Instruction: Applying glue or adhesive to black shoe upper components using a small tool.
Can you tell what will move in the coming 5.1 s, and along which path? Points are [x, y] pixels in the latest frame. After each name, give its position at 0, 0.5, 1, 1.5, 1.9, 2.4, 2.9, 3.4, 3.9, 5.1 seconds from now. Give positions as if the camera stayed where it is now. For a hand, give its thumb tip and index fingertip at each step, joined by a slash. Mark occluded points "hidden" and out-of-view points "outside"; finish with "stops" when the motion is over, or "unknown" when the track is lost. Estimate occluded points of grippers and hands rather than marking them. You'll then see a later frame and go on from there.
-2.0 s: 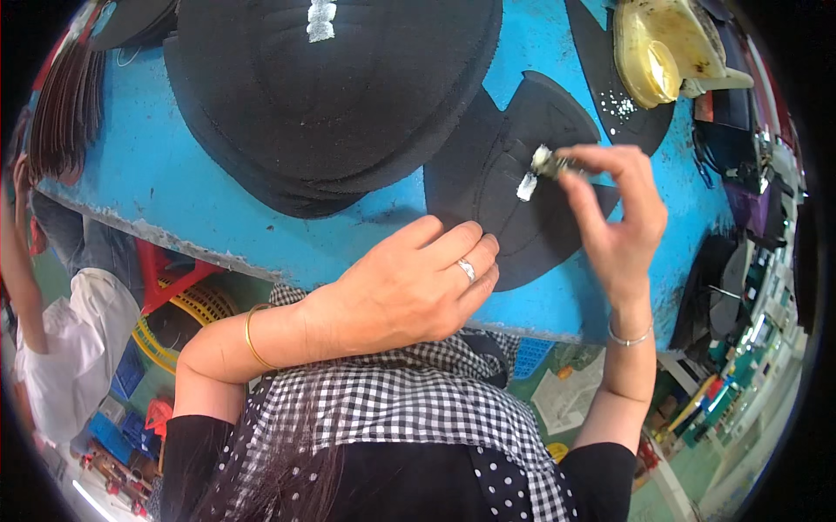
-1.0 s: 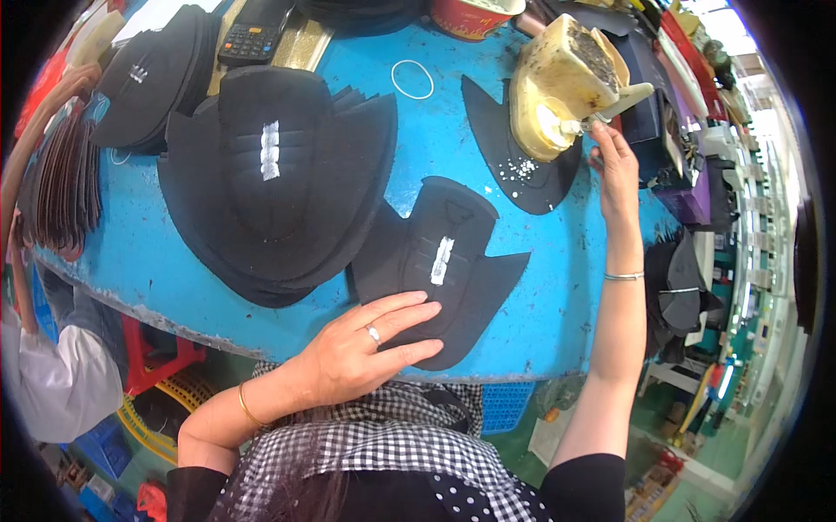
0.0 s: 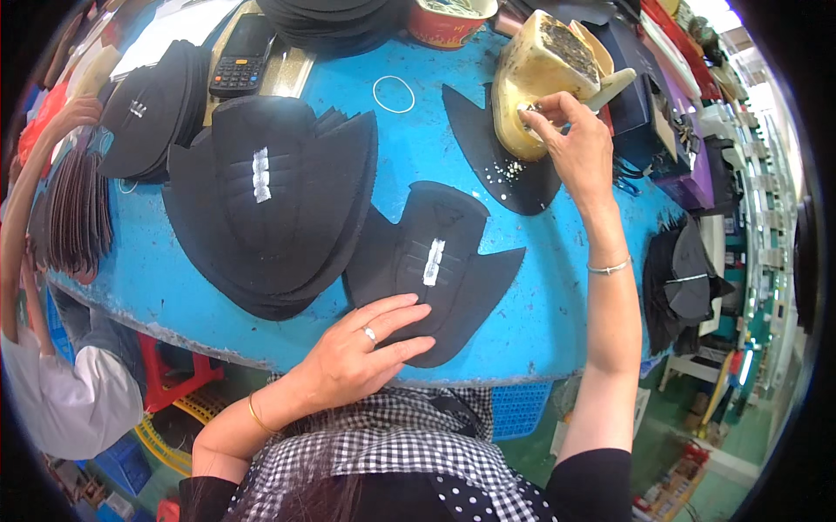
stack of glued black shoe uppers: [268, 206] [268, 206] [268, 206] [268, 209] [273, 222] [396, 288] [720, 106] [662, 65] stops
black shoe upper piece: [431, 270] [439, 294] [260, 209] [244, 211] [255, 318] [392, 323] [753, 116] [674, 59] [679, 72] [679, 72]
bundle of black shoe uppers: [682, 281] [682, 281] [682, 281] [682, 281] [682, 281] [682, 281] [682, 281] [682, 281] [682, 281] [645, 252]
white elastic tie: [687, 278] [687, 278] [687, 278] [687, 278] [687, 278] [687, 278] [687, 278] [687, 278] [687, 278] [649, 246]
left hand: [391, 357]/[431, 341] [411, 373]/[445, 368] [288, 330]/[275, 283] [186, 237]/[203, 204] [242, 291]/[135, 195] [329, 289]/[305, 214] [448, 385]/[475, 340] [454, 395]/[476, 345] [430, 378]/[439, 373] [431, 371]/[415, 379]
right hand: [528, 112]/[542, 106] [611, 154]/[585, 146] [427, 188]/[413, 176] [319, 210]/[351, 148] [355, 285]/[368, 201] [455, 327]/[471, 248] [742, 146]/[731, 129] [680, 72]/[675, 75] [724, 258]/[726, 247] [647, 293]/[671, 242]

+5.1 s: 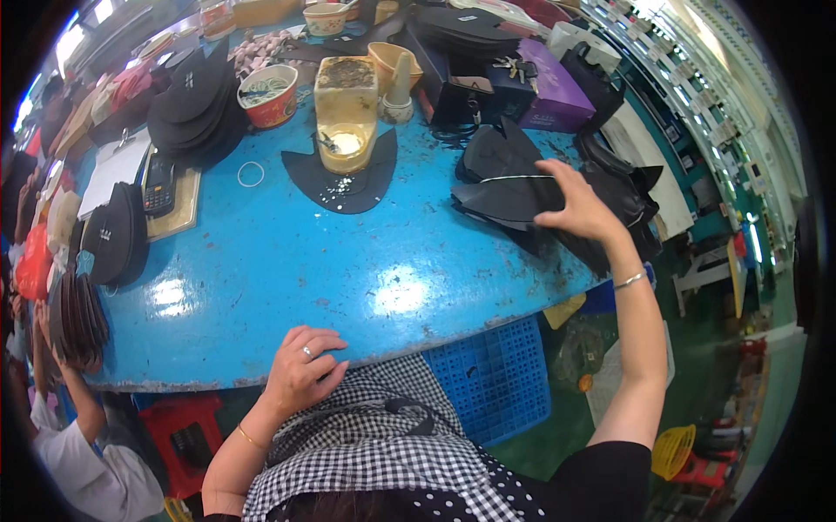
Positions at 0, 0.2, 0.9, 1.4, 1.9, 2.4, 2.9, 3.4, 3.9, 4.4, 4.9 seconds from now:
bundle of black shoe uppers: [509, 185] [504, 184] [461, 194] [358, 310] [242, 301] [187, 325] [201, 334] [193, 329] [202, 335] [197, 330] [188, 314]
white elastic tie: [512, 177] [504, 175] [440, 242] [365, 319] [251, 305] [171, 342] [207, 203] [214, 177] stops
black shoe upper piece: hidden hidden hidden [364, 308] [253, 298] [195, 321] [206, 333] [198, 328] [184, 268] [199, 326] hidden
left hand: [343, 363]/[326, 371] [344, 363]/[328, 368] [358, 357]/[357, 304] [333, 330]/[336, 300] [215, 328]/[241, 304] [162, 357]/[181, 333] [178, 355]/[184, 323] [169, 336]/[185, 320] [141, 336]/[176, 313] [142, 335]/[177, 313] [202, 347]/[159, 302]
right hand: [544, 220]/[542, 162] [523, 228]/[517, 174] [497, 229]/[509, 177] [469, 322]/[480, 301] [334, 333]/[331, 314] [224, 352]/[233, 349] [206, 197]/[214, 196] [227, 359]/[172, 297] [208, 270]/[206, 245] [215, 368]/[212, 389] [245, 379]/[249, 316]

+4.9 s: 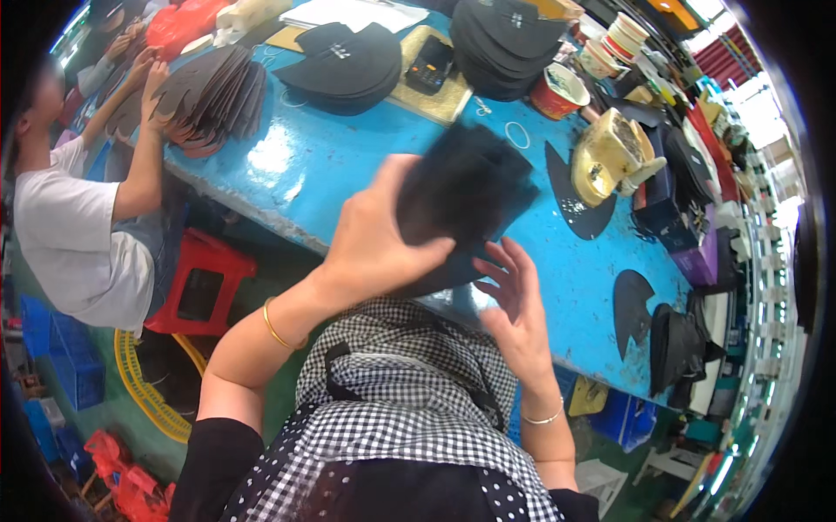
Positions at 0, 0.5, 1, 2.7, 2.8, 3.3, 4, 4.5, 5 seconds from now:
metal clip glue applicator: [587, 177] [587, 177] [587, 177] [609, 172] [601, 174] [606, 185] [567, 230] [624, 239] [548, 255]
bundle of black shoe uppers: [460, 202] [527, 271] [557, 243] [528, 253] stops
black shoe upper piece: hidden hidden hidden [537, 252] [537, 252] [537, 252] [537, 252] [529, 249] [415, 188]
left hand: [446, 241]/[425, 164] [514, 308]/[537, 260] [498, 280]/[493, 203] [494, 270]/[507, 216] [494, 328]/[524, 285] [507, 333]/[524, 317] [508, 335]/[521, 311] [498, 319]/[526, 304] [492, 334]/[515, 308]
right hand: [472, 300]/[495, 249] [551, 304]/[552, 287] [567, 314]/[591, 268] [609, 170]/[611, 167] [604, 173]/[607, 171] [604, 190]/[609, 182] [570, 241]/[579, 230] [638, 250]/[635, 240] [555, 260]/[563, 248]

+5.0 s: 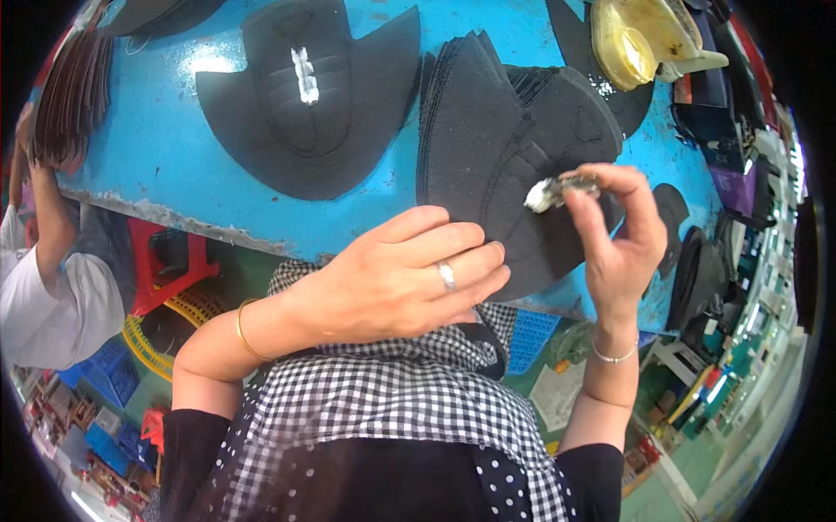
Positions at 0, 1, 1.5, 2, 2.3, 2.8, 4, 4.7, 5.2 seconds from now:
metal clip glue applicator: [559, 191] [646, 65] [581, 195] [550, 217] [681, 198] [581, 160] [558, 161] [587, 188] [528, 181]
black shoe upper piece: [529, 189] [350, 67] [309, 87] [309, 87] [309, 87] hidden hidden hidden hidden
black shoe upper piece: hidden [531, 188] [531, 188] [531, 188] [453, 128] [320, 87] hidden hidden hidden
left hand: [463, 311]/[498, 278] [326, 193]/[379, 150] [471, 305]/[497, 277] [465, 300]/[496, 274] [415, 256]/[470, 234] [462, 300]/[495, 263] [458, 299]/[485, 263] [391, 236]/[439, 176] [451, 296]/[478, 262]
right hand: [570, 190]/[586, 174] [650, 63]/[657, 60] [589, 193]/[599, 177] [555, 219]/[576, 205] [696, 209]/[695, 189] [581, 168]/[598, 157] [564, 182]/[583, 169] [609, 199]/[616, 185] [545, 202]/[563, 188]

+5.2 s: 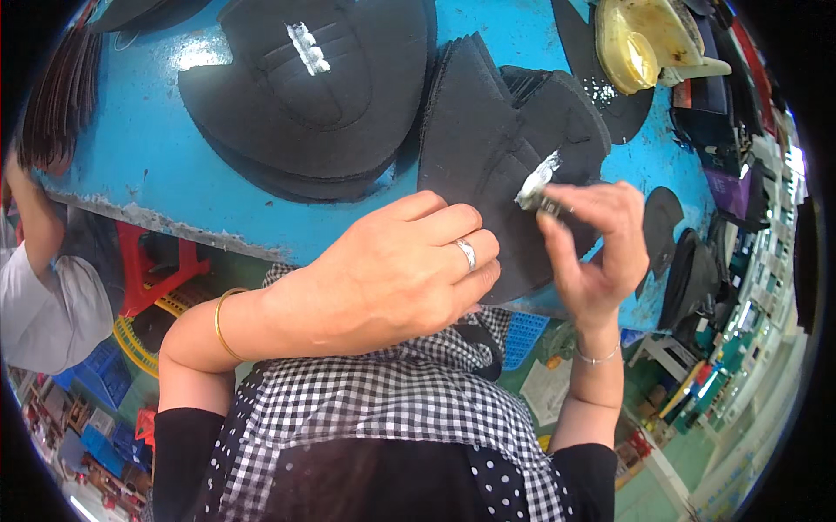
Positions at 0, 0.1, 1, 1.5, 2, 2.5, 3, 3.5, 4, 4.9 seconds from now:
metal clip glue applicator: [542, 202] [549, 214] [670, 94] [578, 166] [665, 199] [574, 199] [538, 199] [616, 185] [570, 159] [543, 191]
black shoe upper piece: hidden hidden [525, 193] [525, 193] [517, 210] [306, 70] [306, 70] hidden hidden hidden
black shoe upper piece: hidden hidden hidden hidden hidden [520, 181] [520, 181] [336, 75] [302, 77] hidden
left hand: [448, 305]/[477, 271] [449, 295]/[480, 266] [456, 304]/[484, 270] [473, 313]/[494, 276] [469, 323]/[502, 306] [429, 301]/[472, 255] [449, 295]/[474, 265] [353, 217]/[408, 163] [448, 293]/[476, 258] [452, 303]/[488, 266]
right hand: [546, 209]/[567, 196] [559, 216]/[581, 199] [686, 104]/[681, 98] [577, 177]/[595, 163] [684, 216]/[684, 198] [577, 204]/[595, 188] [534, 207]/[554, 192] [635, 191]/[642, 178] [565, 171]/[584, 160] [544, 192]/[558, 181]

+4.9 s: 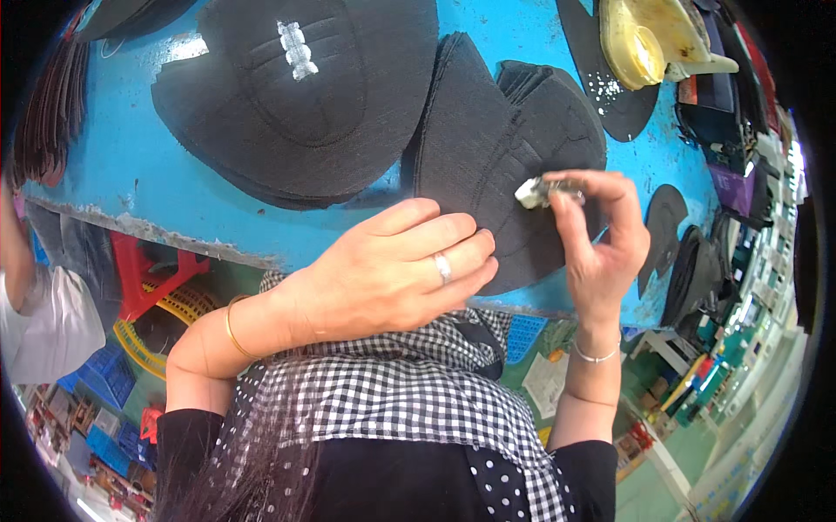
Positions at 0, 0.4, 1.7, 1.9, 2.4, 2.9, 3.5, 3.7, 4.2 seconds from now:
metal clip glue applicator: [547, 192] [540, 199] [574, 187] [580, 152] [678, 182] [575, 191] [547, 209] [676, 182] [577, 184]
black shoe upper piece: hidden hidden [527, 175] [527, 175] [538, 200] [304, 60] [304, 60] [304, 60] hidden
black shoe upper piece: hidden hidden hidden hidden hidden [525, 177] [525, 177] [530, 203] [303, 61]
left hand: [454, 306]/[490, 269] [450, 302]/[478, 264] [472, 291]/[498, 258] [471, 290]/[495, 256] [493, 319]/[528, 306] [364, 255]/[396, 184] [466, 282]/[493, 248] [489, 319]/[516, 305] [419, 294]/[466, 265]
right hand: [548, 193]/[563, 182] [536, 209]/[556, 193] [583, 186]/[596, 173] [582, 162]/[598, 150] [688, 197]/[694, 178] [580, 195]/[596, 183] [555, 207]/[575, 194] [684, 196]/[690, 180] [580, 189]/[594, 176]

